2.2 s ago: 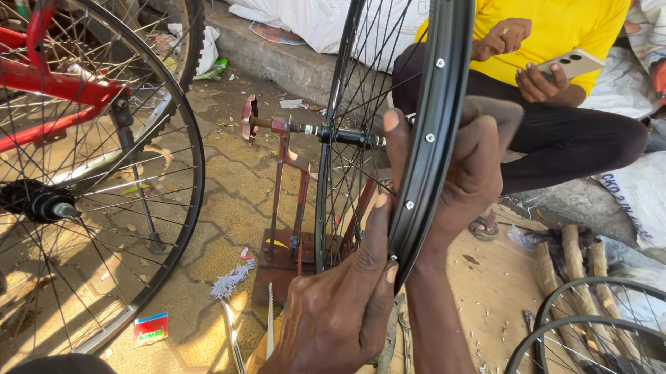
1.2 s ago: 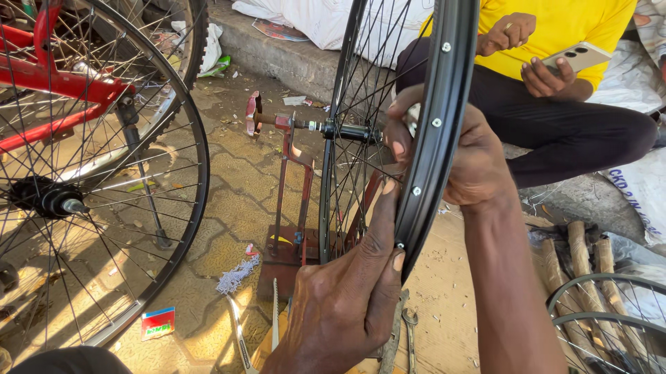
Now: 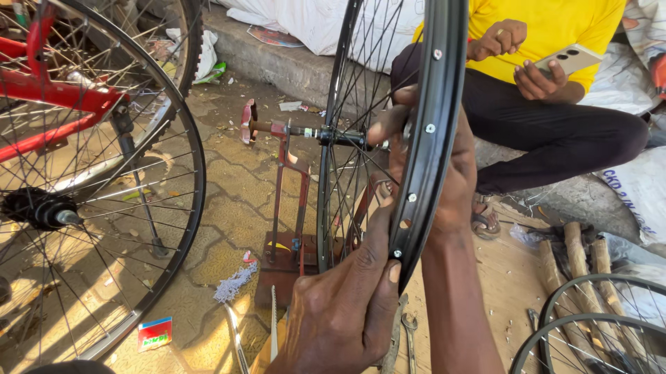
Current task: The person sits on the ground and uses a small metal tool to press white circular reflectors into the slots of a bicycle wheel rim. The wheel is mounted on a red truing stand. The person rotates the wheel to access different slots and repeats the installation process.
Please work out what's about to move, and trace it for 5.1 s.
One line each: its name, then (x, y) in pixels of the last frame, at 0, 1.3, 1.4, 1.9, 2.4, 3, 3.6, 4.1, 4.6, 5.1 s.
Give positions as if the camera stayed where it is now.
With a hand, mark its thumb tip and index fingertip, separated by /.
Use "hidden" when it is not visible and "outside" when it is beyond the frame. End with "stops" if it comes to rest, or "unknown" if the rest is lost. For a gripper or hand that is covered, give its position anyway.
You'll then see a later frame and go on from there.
small round metal spoke wrench: (408, 129) (408, 136) (403, 140) (407, 125) (417, 69) (409, 120) (410, 113) (407, 130) (408, 133) (404, 115)
left hand: (391, 265)/(380, 201) (386, 267)/(381, 205) (386, 266)/(379, 204) (393, 250)/(385, 184) (407, 229)/(388, 161) (395, 244)/(382, 175) (394, 256)/(381, 189) (393, 260)/(382, 198) (391, 266)/(377, 203) (401, 236)/(384, 170)
right hand: (410, 133)/(405, 96) (404, 152)/(406, 114) (390, 158)/(419, 112) (427, 111)/(406, 106) (439, 99)/(433, 91) (430, 125)/(413, 102) (381, 121)/(437, 133) (377, 126)/(413, 98) (416, 153)/(394, 124) (419, 128)/(432, 113)

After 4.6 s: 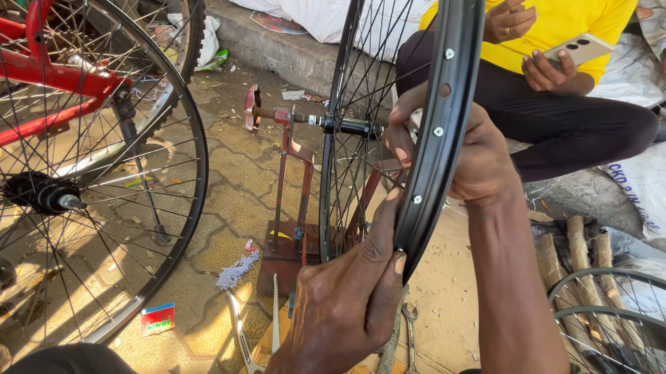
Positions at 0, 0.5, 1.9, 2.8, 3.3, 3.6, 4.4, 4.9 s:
black bicycle wheel without tire: (391, 128) (389, 129) (398, 132) (397, 127) (397, 139) (402, 148) (398, 200) (408, 204)
small round metal spoke wrench: (414, 125) (410, 107) (419, 137) (408, 146) (476, 144) (424, 270) (402, 297) (396, 300)
left hand: (395, 260)/(382, 196) (406, 230)/(389, 163) (397, 271)/(392, 206) (388, 266)/(384, 208) (372, 290)/(376, 250) (320, 244)/(325, 254) (381, 247)/(374, 193) (396, 254)/(389, 208)
right hand: (422, 145)/(399, 116) (425, 120)/(439, 104) (422, 151)/(450, 115) (391, 163)/(428, 128) (475, 170)/(461, 155) (421, 278)/(420, 269) (390, 308)/(397, 307) (383, 309)/(390, 308)

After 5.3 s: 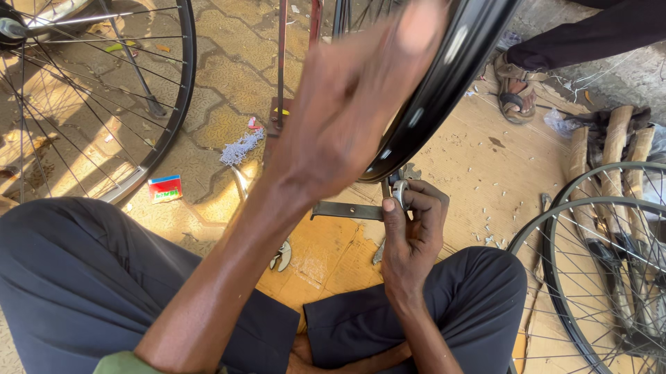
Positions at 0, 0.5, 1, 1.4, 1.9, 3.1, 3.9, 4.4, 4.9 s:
black bicycle wheel without tire: (421, 68) (418, 64) (418, 64) (418, 64) (454, 60) (417, 52) (404, 51) (408, 50) (424, 46)
small round metal spoke wrench: (400, 193) (400, 194) (400, 194) (402, 196) (400, 198) (436, 186) (436, 187) (429, 192) (416, 199)
left hand: (395, 88)/(397, 110) (314, 113)/(295, 165) (306, 154)/(298, 184) (302, 143)/(292, 168) (407, 88)/(428, 96) (411, 165)/(371, 163) (401, 162)/(366, 160) (402, 152)/(367, 149) (423, 117)/outside
right hand: (390, 201)/(396, 200) (390, 201)/(396, 198) (389, 202)/(395, 199) (391, 202)/(397, 199) (390, 205)/(396, 201) (429, 189)/(415, 191) (439, 192)/(419, 199) (431, 195)/(412, 204) (419, 199)/(403, 207)

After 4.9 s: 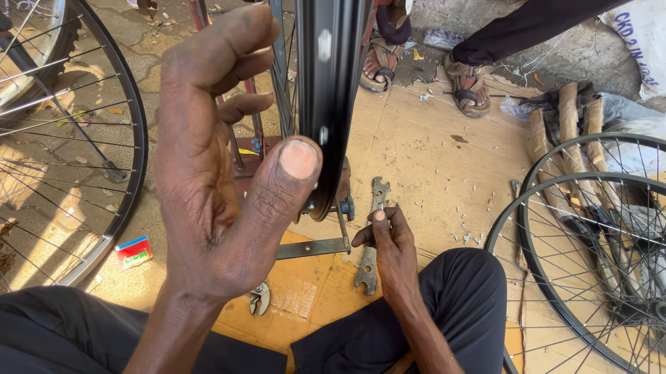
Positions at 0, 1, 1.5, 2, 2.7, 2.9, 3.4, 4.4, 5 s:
black bicycle wheel without tire: (325, 83) (304, 94) (288, 90) (295, 94) (282, 83) (276, 82) (270, 75) (352, 1) (344, 14)
small round metal spoke wrench: (378, 212) (372, 214) (371, 213) (372, 212) (371, 212) (380, 200) (361, 165) (333, 67) outside
left hand: (299, 168)/(248, 58) (318, 241)/(314, 204) (309, 221)/(292, 204) (314, 230)/(309, 217) (315, 195)/(304, 176) (311, 206)/(304, 174) (309, 209)/(298, 180) (329, 65)/outside outside
right hand: (380, 212)/(368, 222) (371, 216)/(361, 227) (370, 216)/(361, 226) (368, 216)/(360, 226) (362, 217)/(357, 225) (371, 211)/(368, 207) (354, 189)/(380, 145) (344, 74)/(339, 75) outside

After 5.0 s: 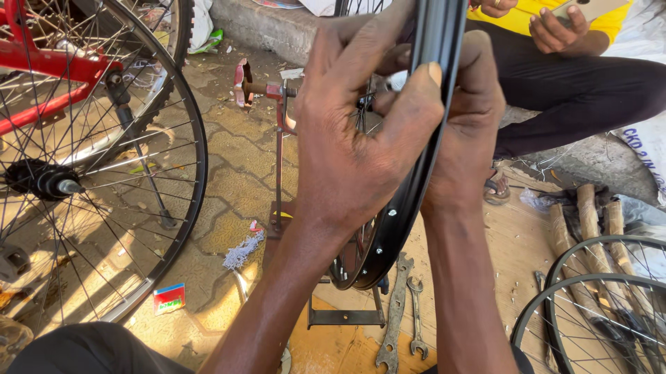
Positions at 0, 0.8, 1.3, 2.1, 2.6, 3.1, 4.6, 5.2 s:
black bicycle wheel without tire: (406, 119) (395, 110) (391, 112) (408, 103) (410, 102) (399, 122) (400, 111) (400, 105)
small round metal spoke wrench: (395, 81) (388, 83) (386, 93) (386, 110) (386, 118) (394, 99) (394, 93) (455, 105)
left hand: (418, 93)/(402, 30) (348, 64)/(405, 72) (364, 90)/(386, 89) (407, 145)/(399, 88) (416, 129)/(402, 63) (370, 103)/(411, 93) (367, 76)/(408, 103) (396, 197)/(386, 143)
right hand: (394, 95)/(425, 94) (367, 86)/(425, 86) (361, 104)/(416, 82) (410, 126)/(423, 101) (407, 112)/(417, 93) (386, 140)/(402, 83) (396, 126)/(411, 120) (421, 126)/(453, 100)

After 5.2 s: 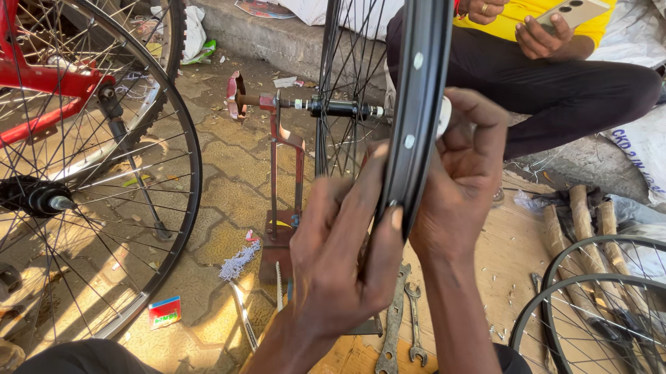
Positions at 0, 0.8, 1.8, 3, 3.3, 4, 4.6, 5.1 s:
small round metal spoke wrench: (442, 116) hidden (375, 148) (369, 159) (379, 151) (370, 138) (386, 104) (387, 117)
left hand: (386, 211)/(375, 157) (403, 154)/(392, 88) (361, 112)/(394, 141) (349, 141)/(390, 144) (355, 128)/(398, 133) (377, 245)/(366, 201) (411, 102)/(395, 56) (410, 115)/(398, 60)
right hand: (410, 138)/(441, 112) (395, 139)/(415, 101) (367, 173)/(384, 110) (360, 173)/(414, 164) (366, 186)/(380, 107) (373, 151)/(370, 136) (397, 119)/(388, 113) (407, 111)/(423, 72)

